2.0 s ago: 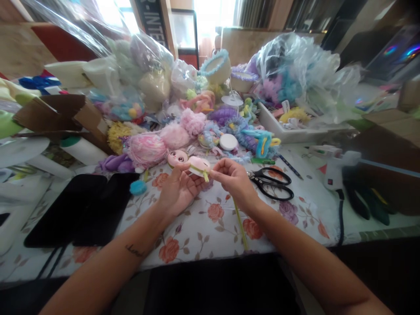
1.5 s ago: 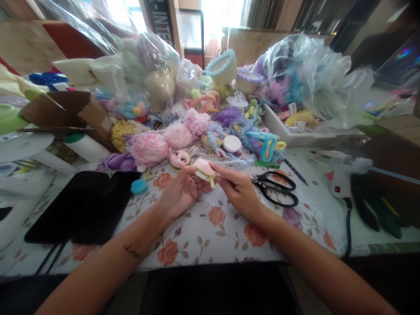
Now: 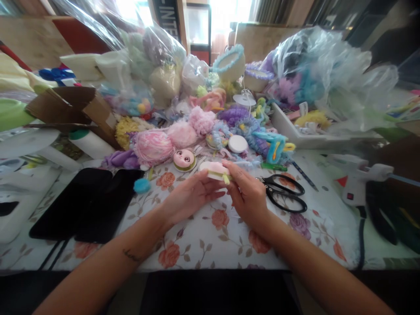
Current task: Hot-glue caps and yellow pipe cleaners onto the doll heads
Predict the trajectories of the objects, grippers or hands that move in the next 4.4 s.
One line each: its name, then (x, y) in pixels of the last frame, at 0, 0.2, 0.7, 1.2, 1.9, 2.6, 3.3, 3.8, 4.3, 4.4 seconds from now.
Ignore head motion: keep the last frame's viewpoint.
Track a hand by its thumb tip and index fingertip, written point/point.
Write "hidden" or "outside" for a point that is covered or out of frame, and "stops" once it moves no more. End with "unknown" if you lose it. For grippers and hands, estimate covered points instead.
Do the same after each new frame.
yellow pipe cleaner: (225, 179) (224, 181) (219, 183) (215, 186) (222, 176) (250, 218) (247, 213) (257, 219) (258, 223) (258, 223)
left hand: (208, 169)/(222, 172) (208, 171)/(211, 174) (209, 180)/(214, 168) (210, 185)/(213, 173) (215, 181)/(217, 164) (213, 180)/(217, 160) (212, 177)/(210, 154) (217, 185)/(216, 169) (216, 181)/(221, 170) (215, 181)/(221, 169)
right hand: (228, 179)/(218, 162) (229, 180)/(221, 163) (225, 182)/(216, 166) (220, 185)/(213, 172) (224, 179)/(219, 168) (225, 175)/(218, 173) (228, 169)/(230, 178) (228, 175)/(234, 181) (225, 178)/(232, 185) (225, 179)/(231, 186)

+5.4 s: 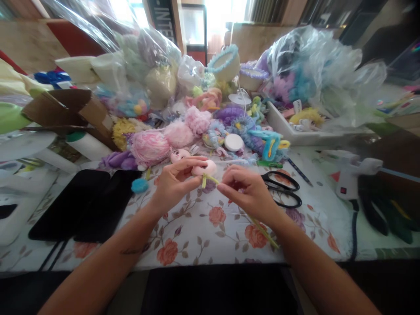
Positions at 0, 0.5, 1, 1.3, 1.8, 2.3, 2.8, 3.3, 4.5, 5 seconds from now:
yellow pipe cleaner: (233, 197) (236, 222) (220, 222) (219, 224) (226, 224) (227, 226) (221, 227) (224, 227) (205, 227) (211, 228)
white hot glue gun: (350, 172) (350, 172) (352, 167) (330, 172) (256, 196) (250, 200) (254, 198) (257, 195) (260, 192) (365, 173)
left hand: (204, 177)/(208, 165) (207, 178)/(208, 167) (204, 177)/(207, 168) (200, 175)/(203, 163) (199, 174)/(204, 162) (202, 177)/(206, 165) (201, 176)/(204, 165) (199, 175)/(204, 164) (194, 175)/(199, 162) (198, 174)/(202, 163)
right hand: (218, 187)/(225, 194) (293, 178)/(286, 184) (334, 176)/(339, 183) (296, 185)/(288, 182) (240, 210)/(237, 215) (235, 211)/(238, 230) (236, 210)/(241, 229) (240, 208)/(244, 226) (242, 202)/(236, 204) (338, 180)/(340, 190)

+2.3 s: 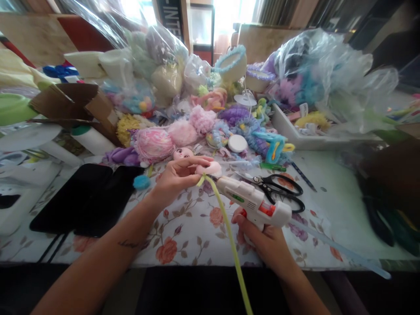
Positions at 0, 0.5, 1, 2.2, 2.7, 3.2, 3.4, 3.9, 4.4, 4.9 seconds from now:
yellow pipe cleaner: (228, 227) (222, 228) (225, 229) (206, 228) (212, 229) (227, 228) (228, 229) (237, 195) (221, 174) (229, 173)
white hot glue gun: (253, 202) (257, 200) (261, 198) (264, 194) (368, 180) (362, 180) stops
right hand: (237, 213)/(239, 232) (237, 212)/(242, 232) (241, 210)/(245, 228) (244, 204)/(237, 206) (342, 186)/(344, 196) unknown

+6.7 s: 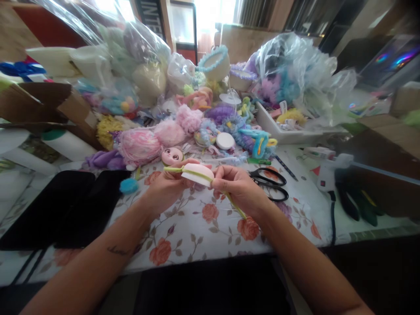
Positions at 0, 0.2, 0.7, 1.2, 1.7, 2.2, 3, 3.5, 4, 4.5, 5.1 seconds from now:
pink doll head with white cap: (198, 174) (197, 175) (203, 170) (218, 154) (220, 159) (221, 161) (214, 166) (200, 158) (198, 159) (197, 160) (200, 162)
yellow pipe cleaner: (223, 191) (223, 195) (224, 193) (204, 149) (209, 152) (209, 158) (228, 173) (236, 147) (232, 140) (233, 140) (242, 145)
white hot glue gun: (328, 167) (328, 167) (328, 167) (328, 167) (328, 167) (328, 167) (328, 167) (328, 167) (337, 165) (250, 184) (249, 185)
left hand: (196, 179)/(198, 166) (195, 179)/(199, 165) (201, 177)/(205, 160) (190, 162)/(196, 167) (209, 158)/(204, 156) (218, 170)/(211, 151) (212, 167)/(213, 159) (194, 155)/(195, 156) (192, 154)/(191, 156) (192, 155)/(193, 155) (196, 157)/(197, 155)
right hand: (210, 183)/(219, 185) (210, 183)/(212, 175) (209, 179)/(206, 163) (219, 165)/(221, 149) (222, 170)/(223, 153) (221, 172)/(222, 157) (232, 156)/(225, 161) (341, 181)/(364, 172) (306, 172)/(314, 181) (232, 196)/(225, 197) (231, 194)/(229, 204)

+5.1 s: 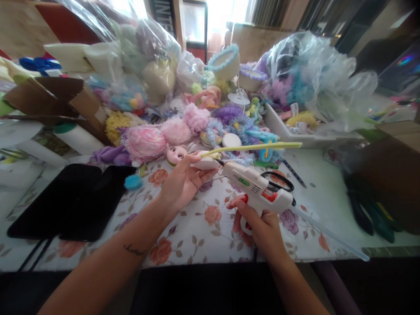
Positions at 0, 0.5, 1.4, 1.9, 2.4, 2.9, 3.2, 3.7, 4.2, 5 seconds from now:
pink doll head with white cap: (205, 163) (205, 162) (205, 162) (206, 162) (198, 154) (202, 158) (206, 162) (215, 171) (216, 176) (214, 174)
yellow pipe cleaner: (251, 147) (250, 147) (250, 148) (250, 148) (234, 132) (242, 148) (250, 160) (262, 191) (263, 206) (260, 202)
white hot glue gun: (257, 190) (257, 190) (257, 191) (258, 191) (308, 184) (341, 169) (343, 174) stops
left hand: (202, 157)/(203, 155) (200, 156)/(201, 156) (201, 156)/(202, 155) (201, 156)/(203, 156) (192, 149)/(191, 149) (199, 154)/(196, 154) (202, 157)/(203, 156) (213, 167)/(218, 164) (218, 172)/(221, 171) (217, 170)/(219, 169)
right hand: (236, 198)/(234, 208) (237, 199)/(232, 212) (237, 200)/(233, 212) (237, 200)/(234, 209) (282, 190)/(275, 189) (324, 174)/(327, 182) (315, 183)/(312, 185) (228, 167)/(221, 166) (227, 178)/(223, 174) (225, 180)/(223, 173)

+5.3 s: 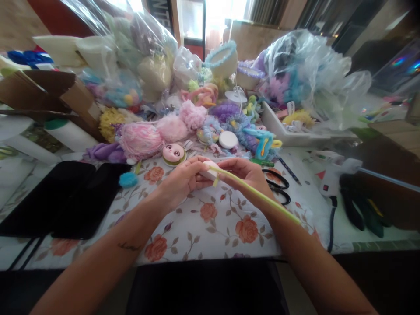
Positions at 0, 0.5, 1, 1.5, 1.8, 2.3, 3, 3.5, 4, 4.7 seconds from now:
pink doll head with white cap: (209, 170) (208, 167) (211, 167) (212, 166) (213, 166) (217, 166) (214, 162) (218, 162) (213, 167) (212, 163)
yellow pipe cleaner: (257, 192) (254, 184) (259, 180) (258, 188) (258, 186) (258, 204) (263, 177) (281, 169) (274, 162) (253, 202)
left hand: (210, 167)/(212, 164) (207, 164)/(210, 161) (208, 165)/(210, 161) (210, 165)/(215, 158) (212, 166)/(218, 159) (214, 170)/(219, 154) (209, 162)/(214, 155) (217, 162)/(220, 154) (223, 175)/(220, 157) (209, 168)/(217, 156)
right hand: (219, 177)/(217, 169) (215, 176)/(215, 167) (214, 176)/(216, 166) (216, 173)/(218, 166) (215, 171)/(220, 167) (219, 172)/(224, 168) (215, 173)/(218, 158) (219, 168)/(222, 157) (216, 173)/(217, 163) (330, 179)/(347, 179)

